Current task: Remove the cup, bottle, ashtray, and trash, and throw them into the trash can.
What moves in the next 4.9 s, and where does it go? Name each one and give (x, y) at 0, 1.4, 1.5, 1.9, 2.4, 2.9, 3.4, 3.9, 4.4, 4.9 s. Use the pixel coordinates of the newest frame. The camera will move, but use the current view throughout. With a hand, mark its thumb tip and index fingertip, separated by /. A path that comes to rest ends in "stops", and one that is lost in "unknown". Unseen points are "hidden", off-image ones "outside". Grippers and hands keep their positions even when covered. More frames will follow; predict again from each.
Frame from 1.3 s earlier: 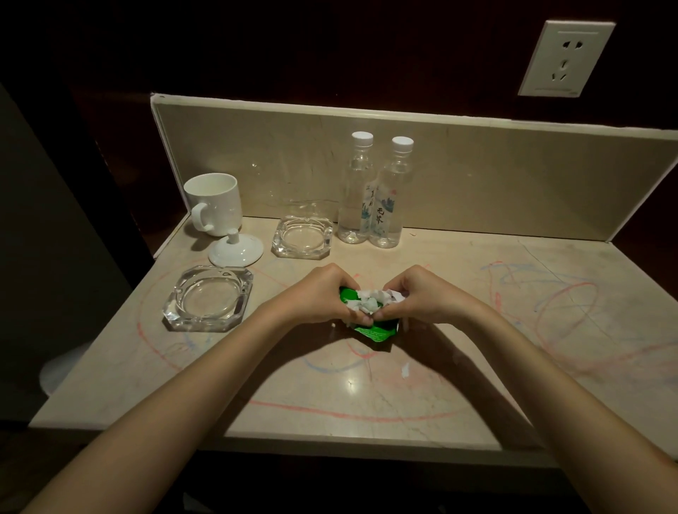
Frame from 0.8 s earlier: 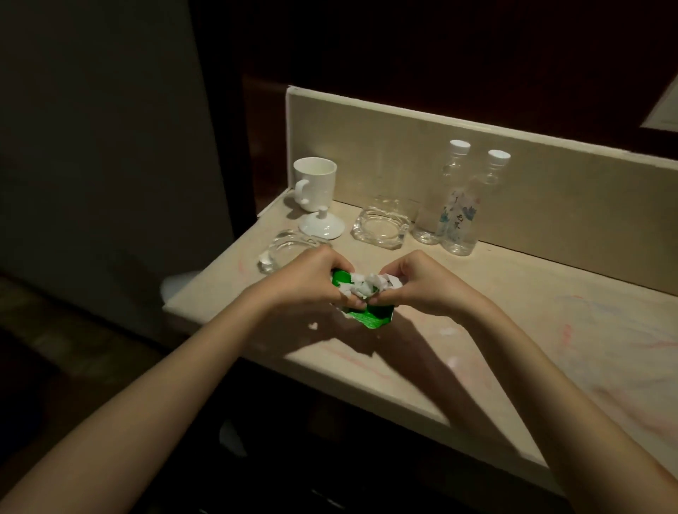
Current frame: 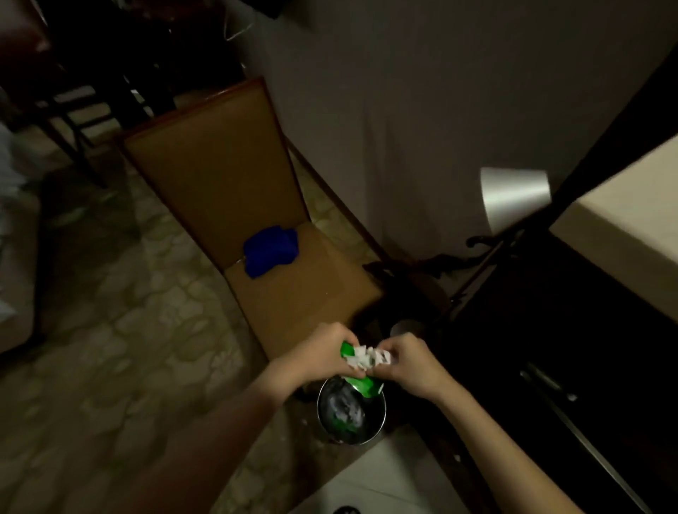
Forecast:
green wrapper with crumpled white paper: (364, 366) (348, 417) stops
small white paper scraps: hidden hidden (347, 383) (347, 383) (347, 383) (347, 383) (347, 383) (347, 383) (347, 383) outside
left hand: (366, 376)/(358, 353) (348, 406)/(349, 384) (350, 400)/(353, 375) (422, 360)/(437, 322) outside outside unknown
right hand: (365, 373)/(380, 371) (360, 404)/(361, 385) (364, 396)/(364, 378) (454, 355)/(452, 318) outside unknown

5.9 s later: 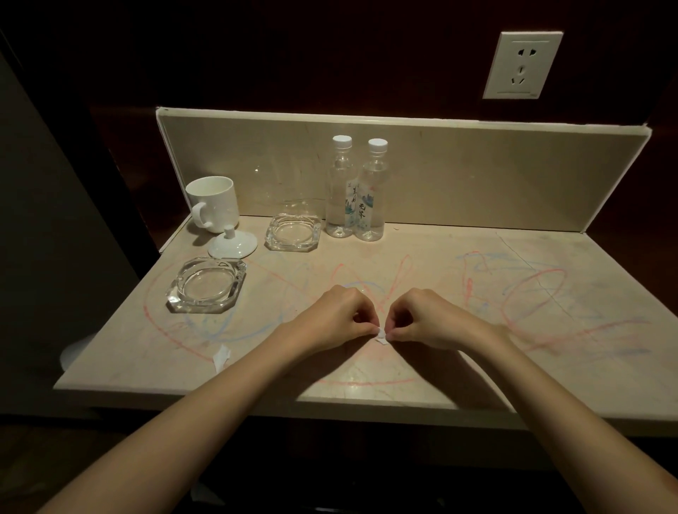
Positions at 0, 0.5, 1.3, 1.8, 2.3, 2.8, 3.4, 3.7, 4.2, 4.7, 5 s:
small white paper scraps: (381, 336) (369, 334) (201, 369) outside outside hidden hidden hidden hidden hidden hidden
left hand: (380, 325)/(378, 323) (364, 325)/(361, 325) (190, 372)/(193, 367) outside outside outside outside outside (237, 325)/(246, 305) (320, 251)/(323, 240) (336, 208)/(323, 180)
right hand: (382, 333)/(386, 334) (374, 339)/(380, 337) (219, 366)/(221, 373) outside outside outside outside outside/(13, 496) (296, 322)/(293, 311) (380, 272)/(379, 270) (390, 222)/(393, 215)

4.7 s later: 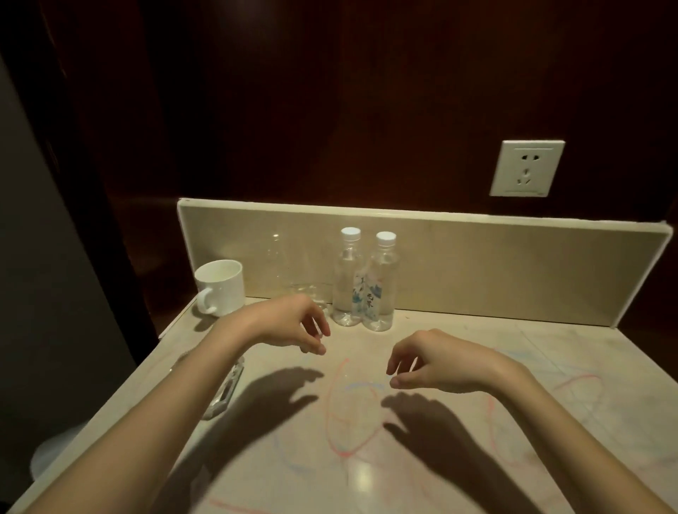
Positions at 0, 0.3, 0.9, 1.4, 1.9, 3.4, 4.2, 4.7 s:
clear water bottle with white cap: (349, 279) (349, 279) (349, 278) (348, 284) (294, 321) outside outside outside
clear water bottle with white cap: (380, 283) (380, 283) (382, 284) (392, 296) (355, 313) outside outside outside
left hand: (323, 350)/(328, 337) (343, 299)/(331, 268) (364, 291)/(341, 263) (359, 292)/(347, 265) (299, 329)/(292, 297) outside outside outside
right hand: (388, 380)/(387, 377) (399, 318)/(403, 308) (364, 299)/(387, 280) (382, 302)/(386, 291) (342, 323)/(344, 311) outside outside outside

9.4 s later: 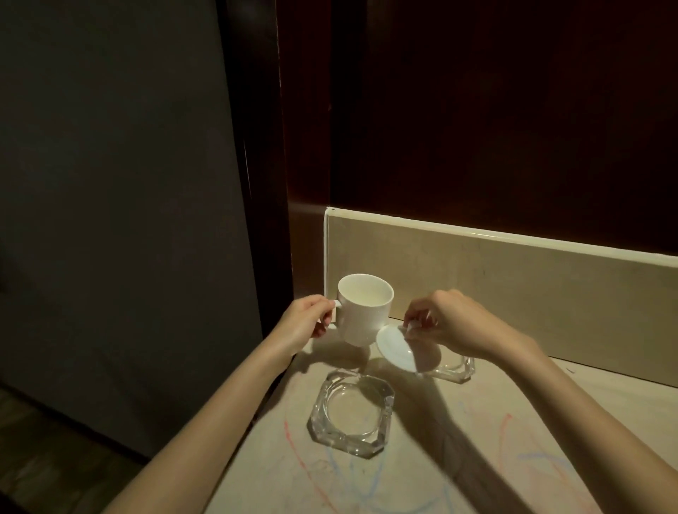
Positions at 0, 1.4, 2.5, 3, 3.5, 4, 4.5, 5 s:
white ceramic mug: (363, 308) outside outside outside outside stops
white ceramic mug lid: (408, 348) outside outside outside outside stops
left hand: (333, 301)/(332, 318) outside outside outside outside outside outside outside
right hand: (406, 330)/(405, 324) outside outside outside outside outside outside outside

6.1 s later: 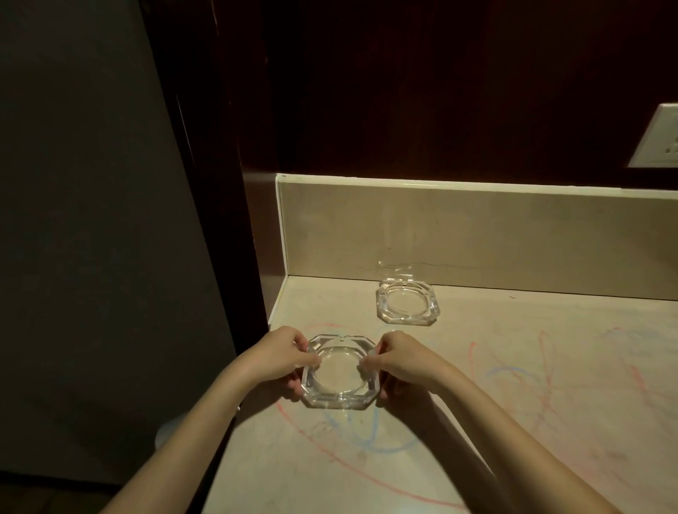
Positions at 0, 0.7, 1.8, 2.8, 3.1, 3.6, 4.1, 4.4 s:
large square glass ashtray: (340, 371) (318, 406) outside outside outside outside hidden hidden
left hand: (320, 360)/(306, 358) (292, 395)/(280, 388) outside outside outside outside outside outside
right hand: (362, 364)/(372, 374) (339, 397)/(362, 389) outside outside outside outside outside outside

